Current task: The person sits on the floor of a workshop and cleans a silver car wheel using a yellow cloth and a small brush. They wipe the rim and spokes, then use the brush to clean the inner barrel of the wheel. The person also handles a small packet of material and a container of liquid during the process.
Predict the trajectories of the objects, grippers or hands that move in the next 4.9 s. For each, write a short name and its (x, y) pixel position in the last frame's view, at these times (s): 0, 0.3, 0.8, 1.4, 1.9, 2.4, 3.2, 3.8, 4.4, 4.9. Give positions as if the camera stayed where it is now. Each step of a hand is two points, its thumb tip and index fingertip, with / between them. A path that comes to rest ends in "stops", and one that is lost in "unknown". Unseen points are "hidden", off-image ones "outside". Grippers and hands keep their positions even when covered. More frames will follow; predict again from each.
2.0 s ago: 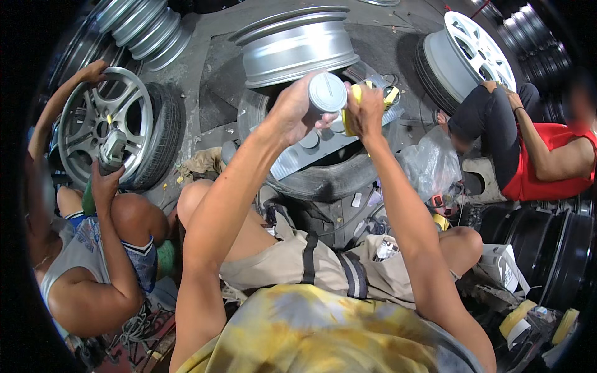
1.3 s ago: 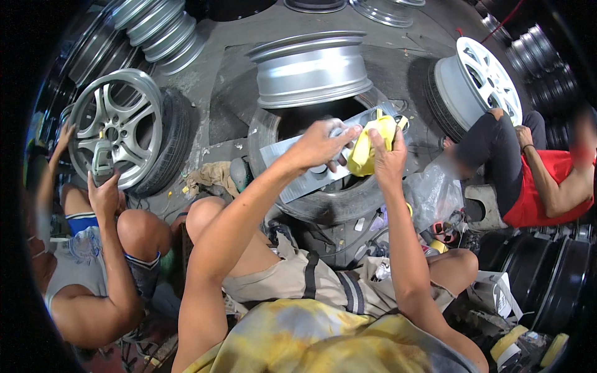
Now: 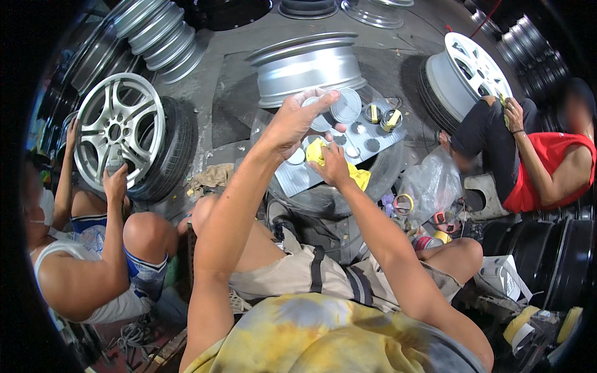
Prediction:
yellow cloth: (340, 166) (340, 166) (346, 171) (329, 166) (333, 169) (361, 173) stops
stack of silver center caps: (337, 108) (325, 109) (315, 95) (298, 85) (284, 83) (283, 74) (318, 83) (405, 133) (413, 147) (411, 149)
silver center cap: (317, 161) (317, 161) (317, 161) (317, 161) (317, 161) (316, 158) (342, 126) (501, 128) hidden hidden
silver center cap: (296, 157) (296, 157) (296, 157) (296, 157) (296, 157) (296, 157) (346, 128) (484, 122) hidden hidden
left hand: (338, 93)/(340, 102) (331, 96)/(328, 107) (323, 80)/(321, 88) (307, 68)/(305, 78) (288, 64)/(293, 74) (270, 53)/(290, 59) (306, 64)/(319, 69) (416, 112)/(415, 123) (409, 107)/(419, 139) (405, 105)/(420, 139)
right hand: (310, 164)/(321, 152) (318, 155)/(332, 151) (341, 151)/(351, 150) (288, 155)/(299, 155) (326, 136)/(336, 129) (315, 168)/(316, 148) (339, 137)/(349, 131) (473, 129)/(482, 130) (416, 161)/(427, 148) (405, 166)/(423, 150)

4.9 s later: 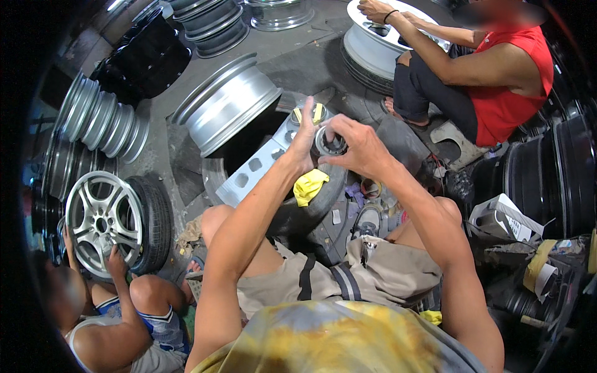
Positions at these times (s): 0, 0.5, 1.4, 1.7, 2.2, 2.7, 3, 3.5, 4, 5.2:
stack of silver center caps: (330, 141) (334, 144) (308, 134) (295, 145) (343, 190) (336, 184) (334, 181) (330, 187) (307, 135) (346, 194)
roll of yellow masking tape: (371, 186) (371, 187) (370, 189) (369, 174) (349, 144) (334, 141) (334, 141) (330, 149) (340, 153) (348, 143)
left hand: (308, 101)/(339, 125) (320, 99)/(342, 126) (300, 138)/(310, 125) (286, 156)/(301, 136) (341, 206)/(346, 177) (337, 197)/(336, 168) (336, 194)/(331, 163) (332, 197)/(331, 171) (310, 141)/(299, 127) (342, 207)/(343, 183)
right hand: (329, 160)/(337, 137) (334, 161)/(339, 137) (369, 184)/(374, 177) (370, 169)/(375, 165) (351, 148)/(349, 147) (350, 134)/(351, 131) (342, 145)/(345, 140) (326, 161)/(320, 158) (346, 155)/(343, 167) (346, 112)/(329, 134)

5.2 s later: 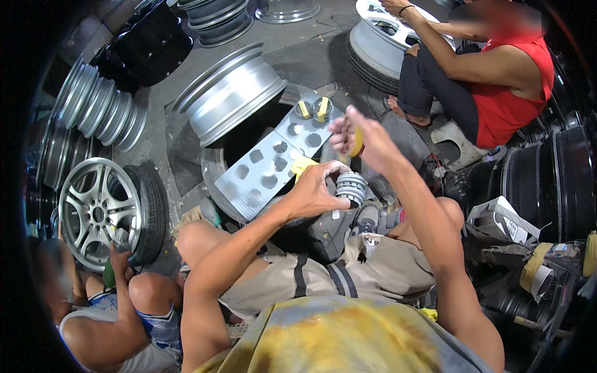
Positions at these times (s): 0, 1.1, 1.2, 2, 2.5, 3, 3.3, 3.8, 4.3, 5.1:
paint-spotted silver board: (275, 157) (275, 157) (275, 157) (275, 157) (275, 157) (275, 157) (275, 157) (275, 157) (280, 160) (174, 108)
stack of silver center caps: (351, 188) (326, 149) (327, 160) (345, 134) (359, 111) (353, 106) stops
stack of silver center caps: (303, 109) (303, 109) (303, 109) (303, 109) (299, 102) (296, 96) (332, 90) (338, 119) (340, 107) (340, 107)
stack of silver center caps: (323, 109) (323, 109) (323, 109) (323, 109) (323, 109) (323, 109) (360, 102) (356, 123) (357, 118) (357, 118)
roll of yellow masking tape: (353, 138) (337, 172) (350, 175) (358, 186) stops
left hand: (347, 202)/(348, 178) (319, 142)/(322, 146) (319, 154)/(320, 158) (335, 127)/(319, 126) (327, 130)/(315, 105) (299, 104)/(299, 86) (332, 101)/(333, 86) (338, 116)/(338, 112) (282, 138)/(265, 126) (183, 82)/(153, 79)
right hand: (356, 106)/(336, 127) (338, 170)/(339, 182) (338, 184)/(343, 182) (336, 145)/(341, 122) (355, 121)/(360, 107) (319, 130)/(314, 101) (355, 115)/(359, 98) (350, 133)/(364, 116) (358, 68)/(362, 47) (334, 156)/(332, 141)

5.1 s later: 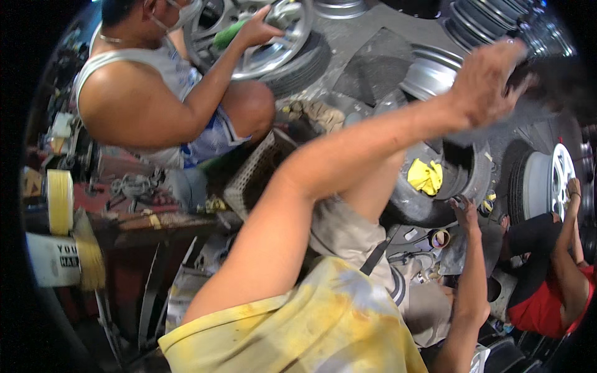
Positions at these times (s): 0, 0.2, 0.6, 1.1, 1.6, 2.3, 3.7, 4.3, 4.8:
yellow cloth: (425, 175) (425, 175) (425, 175) (425, 175) (425, 175) (425, 175) (467, 258) (466, 264) (466, 264)
silver six-spoke wheel: (435, 75) (435, 75) (435, 75) (435, 75) (435, 75) (435, 75) (435, 75) (442, 82) (448, 94)
paint-spotted silver board: (522, 101) (415, 55) (297, 133) (254, 269) (243, 325) (228, 315) hidden hidden hidden
left hand: (528, 94)/(520, 64) outside (273, 124)/(261, 127) (237, 271)/(232, 264) (234, 313)/(234, 307) (215, 308)/(214, 300) (522, 365)/(522, 353) (469, 66)/(465, 50) (466, 94)/(460, 83)
right hand: (452, 203)/(461, 194) (447, 199)/(453, 193) (437, 195)/(441, 193) (436, 191)/(439, 192) (437, 192)/(440, 190) (433, 194)/(436, 192) (473, 244)/(478, 244) (457, 222)/(459, 222) (458, 201)/(462, 202)

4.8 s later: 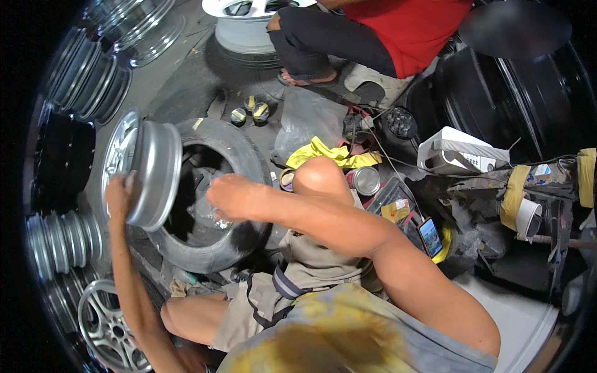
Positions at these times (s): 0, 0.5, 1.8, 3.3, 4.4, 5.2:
silver six-spoke wheel: (142, 173) (172, 193) stops
stack of silver center caps: (261, 113) (261, 113) (261, 113) (261, 113) (261, 113) (250, 79)
round black bowl: (400, 124) (400, 124) (410, 93) (272, 138) (156, 96) (201, 85)
stack of gray notched rings: (400, 121) (400, 121) (400, 121) (359, 104) (304, 124) (293, 123)
left hand: (130, 175)/(123, 177) (229, 214)/(220, 211) (228, 200)/(218, 199) (279, 158)/(253, 155) (148, 113)/(155, 114) (189, 73)/(186, 81)
right hand: (222, 217)/(225, 206) (377, 94)/(378, 90) (393, 118)/(398, 116) (371, 102)/(368, 99) (301, 134)/(292, 117) (244, 89)/(255, 73)

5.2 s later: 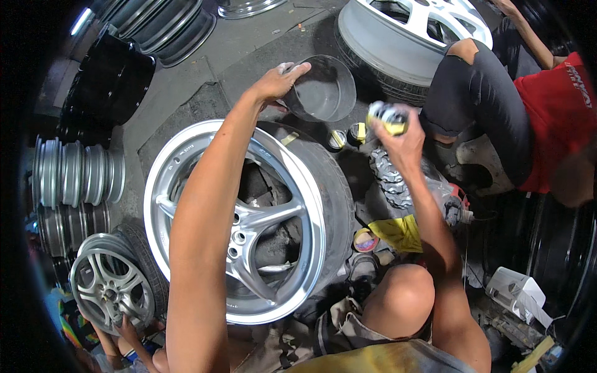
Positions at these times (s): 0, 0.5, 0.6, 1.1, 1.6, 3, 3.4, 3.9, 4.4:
stack of silver center caps: (357, 133) (357, 133) (357, 133) (348, 62) (318, 69) (354, 66) (365, 120) (369, 156) hidden
stack of silver center caps: (336, 140) (336, 140) (336, 140) (336, 140) (336, 141) (329, 68) (346, 123) (349, 164) hidden
stack of silver center caps: (388, 118) (338, 76) (337, 69) (325, 76) (328, 48) (343, 49) (351, 104) (351, 137) hidden
round black bowl: (320, 89) (327, 80) (326, 74) (321, 74) (315, 59) (344, 60) (358, 115) (359, 137) (359, 137)
left hand: (309, 64)/(295, 68) (306, 61)/(306, 78) (301, 58)/(303, 74) (299, 56)/(301, 67) (283, 50)/(291, 60) (324, 66)/(327, 73) (351, 127)/(342, 137) (437, 191)/(430, 182) (187, 272)/(185, 259)
right hand: (374, 125)/(393, 110) (377, 82)/(384, 72) (362, 128)/(363, 104) (342, 75)/(350, 45) (339, 152)/(337, 129) (448, 50)/(462, 40) (450, 47)/(463, 40) (452, 60)/(462, 42) (367, 161)/(365, 157)

